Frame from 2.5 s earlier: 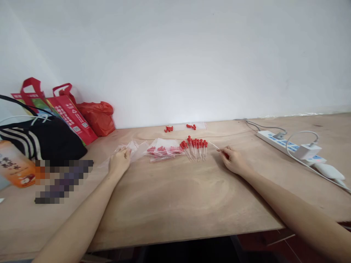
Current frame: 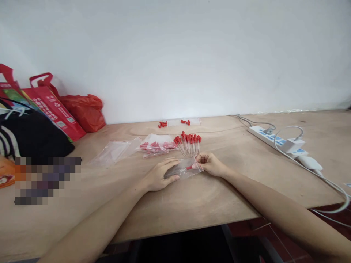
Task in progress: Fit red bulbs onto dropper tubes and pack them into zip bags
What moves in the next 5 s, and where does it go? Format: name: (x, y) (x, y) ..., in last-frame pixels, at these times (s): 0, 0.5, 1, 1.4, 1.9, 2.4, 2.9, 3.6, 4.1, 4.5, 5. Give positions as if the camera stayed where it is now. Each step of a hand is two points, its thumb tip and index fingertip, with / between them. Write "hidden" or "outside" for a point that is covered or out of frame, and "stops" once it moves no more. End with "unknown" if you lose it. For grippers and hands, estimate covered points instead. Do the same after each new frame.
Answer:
clear zip bag: (184, 169) (189, 167) (188, 167) (188, 166) (186, 166) (188, 167) stops
dropper with red bulb: (184, 170) (187, 168) (187, 167) (187, 167) (183, 168) (187, 167) (191, 165) (191, 168) stops
dropper with red bulb: (200, 144) (200, 144) (199, 143) (213, 148) (208, 152) (195, 163) (194, 162) (190, 162) (190, 163) (189, 163) hidden
dropper with red bulb: hidden hidden hidden hidden hidden hidden hidden (199, 145) (210, 147) (209, 154) (198, 161)
right hand: (193, 166)/(198, 165) (203, 143)/(203, 144) (197, 134)/(199, 136) (221, 135)/(223, 139) (217, 144)/(219, 147) (199, 167)/(202, 163) (199, 166)/(204, 164) (200, 138)/(202, 138) (215, 136)/(218, 140) (217, 142)/(219, 145) (203, 160)/(204, 159)

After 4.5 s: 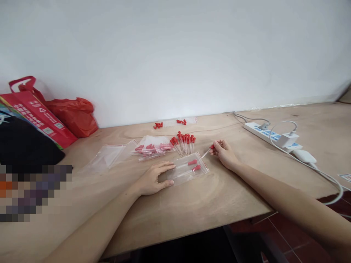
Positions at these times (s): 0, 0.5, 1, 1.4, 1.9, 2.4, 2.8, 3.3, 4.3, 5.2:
dropper with red bulb: (206, 153) (195, 162) (191, 164) (190, 164) (191, 162) (194, 155) (188, 161) (187, 165) hidden hidden
dropper with red bulb: hidden hidden hidden hidden hidden hidden hidden (194, 144) (194, 143) (194, 158)
right hand: (213, 141)/(216, 144) (200, 161)/(201, 159) (198, 163)/(200, 163) (197, 164)/(200, 166) (197, 162)/(198, 161) (201, 149)/(203, 150) (194, 158)/(196, 156) (197, 161)/(197, 164) (187, 139)/(190, 137) (200, 151)/(200, 151)

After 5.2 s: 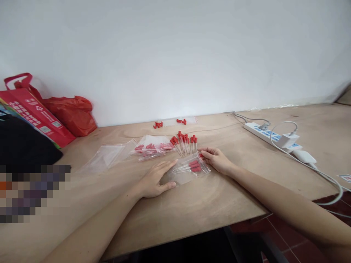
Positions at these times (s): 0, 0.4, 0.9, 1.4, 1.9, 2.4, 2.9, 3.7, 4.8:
clear zip bag: (190, 168) (189, 169) (189, 168) (189, 168) (190, 168) (190, 169) (190, 169) (189, 169) (189, 178)
dropper with red bulb: (195, 159) (191, 161) (188, 163) hidden hidden hidden hidden hidden hidden
dropper with red bulb: hidden hidden (195, 145) (195, 144) (210, 150) (208, 150) (192, 160) (187, 163) hidden
left hand: (175, 184)/(177, 161) (175, 184)/(178, 163) (176, 184)/(180, 166) (175, 185)/(180, 169) unknown
right hand: (201, 151)/(200, 151) (197, 157)/(199, 154) (198, 152)/(196, 152) (195, 139)/(196, 140) (215, 138)/(216, 141) (218, 140)/(218, 140) (201, 153)/(203, 152) (196, 156)/(196, 163) (200, 166)/(200, 163)

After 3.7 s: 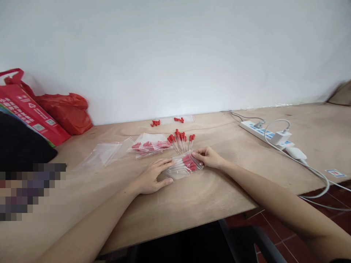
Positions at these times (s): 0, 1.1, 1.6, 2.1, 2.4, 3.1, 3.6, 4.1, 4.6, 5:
clear zip bag: (185, 165) (184, 173) (201, 150) (210, 137) stops
clear zip bag: hidden hidden (105, 153) (104, 153) (118, 140) (180, 164) (180, 164) (181, 163) stops
dropper with red bulb: hidden (191, 142) (191, 142) (191, 142) (191, 142) (192, 142) (201, 150) (197, 149) (192, 157) (189, 159)
left hand: (171, 181)/(176, 163) (172, 186)/(177, 164) (115, 152)/(107, 151) (111, 151)/(108, 159) (125, 143)/(128, 140) (173, 179)/(178, 166) (174, 180)/(178, 168) (172, 175)/(178, 166) (173, 175)/(177, 159) (173, 175)/(178, 162)
right hand: (192, 153)/(193, 160) (196, 163)/(196, 160) unknown

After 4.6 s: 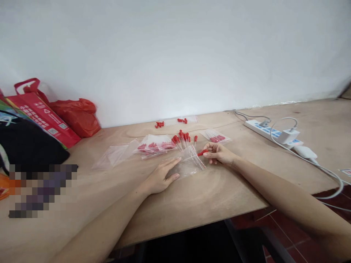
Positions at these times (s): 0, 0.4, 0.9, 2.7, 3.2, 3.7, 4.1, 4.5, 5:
clear zip bag: (188, 163) (187, 162) (187, 165) (190, 164) (193, 166) (194, 167) (194, 166) stops
dropper with red bulb: (196, 156) (194, 159) (194, 163) (193, 167) stops
dropper with red bulb: (195, 143) (195, 143) (195, 143) (195, 143) (195, 143) (202, 138) (213, 148) (200, 153) (193, 160)
left hand: (178, 175)/(182, 159) (178, 174)/(183, 162) (180, 174)/(186, 167) (179, 177)/(183, 170) (178, 175)/(182, 173) (177, 178)/(183, 169) (178, 178)/(184, 170) (178, 178)/(181, 163) (178, 178)/(183, 165)
right hand: (204, 156)/(205, 151) (200, 159)/(199, 153) (199, 161)/(201, 158) (203, 163)/(204, 168) (199, 138)/(200, 138) (202, 132)/(202, 133) (216, 139)/(217, 137) (206, 149)/(210, 147) (201, 159)/(202, 158)

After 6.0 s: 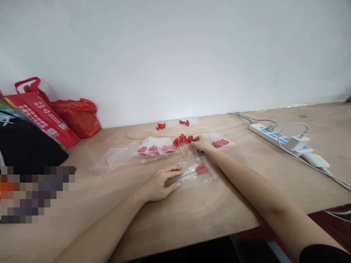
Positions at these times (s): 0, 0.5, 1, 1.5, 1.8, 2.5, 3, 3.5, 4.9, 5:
dropper with red bulb: (193, 145) (198, 145) (215, 143) (211, 154) (200, 162) (195, 170) hidden hidden hidden hidden
dropper with red bulb: hidden hidden (199, 144) (199, 144) (199, 144) (199, 144) (199, 144) (200, 138) (198, 162) (197, 164)
right hand: (190, 144)/(192, 144) (195, 142)/(197, 144) (213, 138)/(219, 130) (212, 149)/(213, 148) (205, 159)/(208, 157) (204, 163)/(208, 167) (200, 148)/(203, 146) (200, 145)/(199, 136) (205, 156)/(207, 156) (204, 161)/(206, 159)

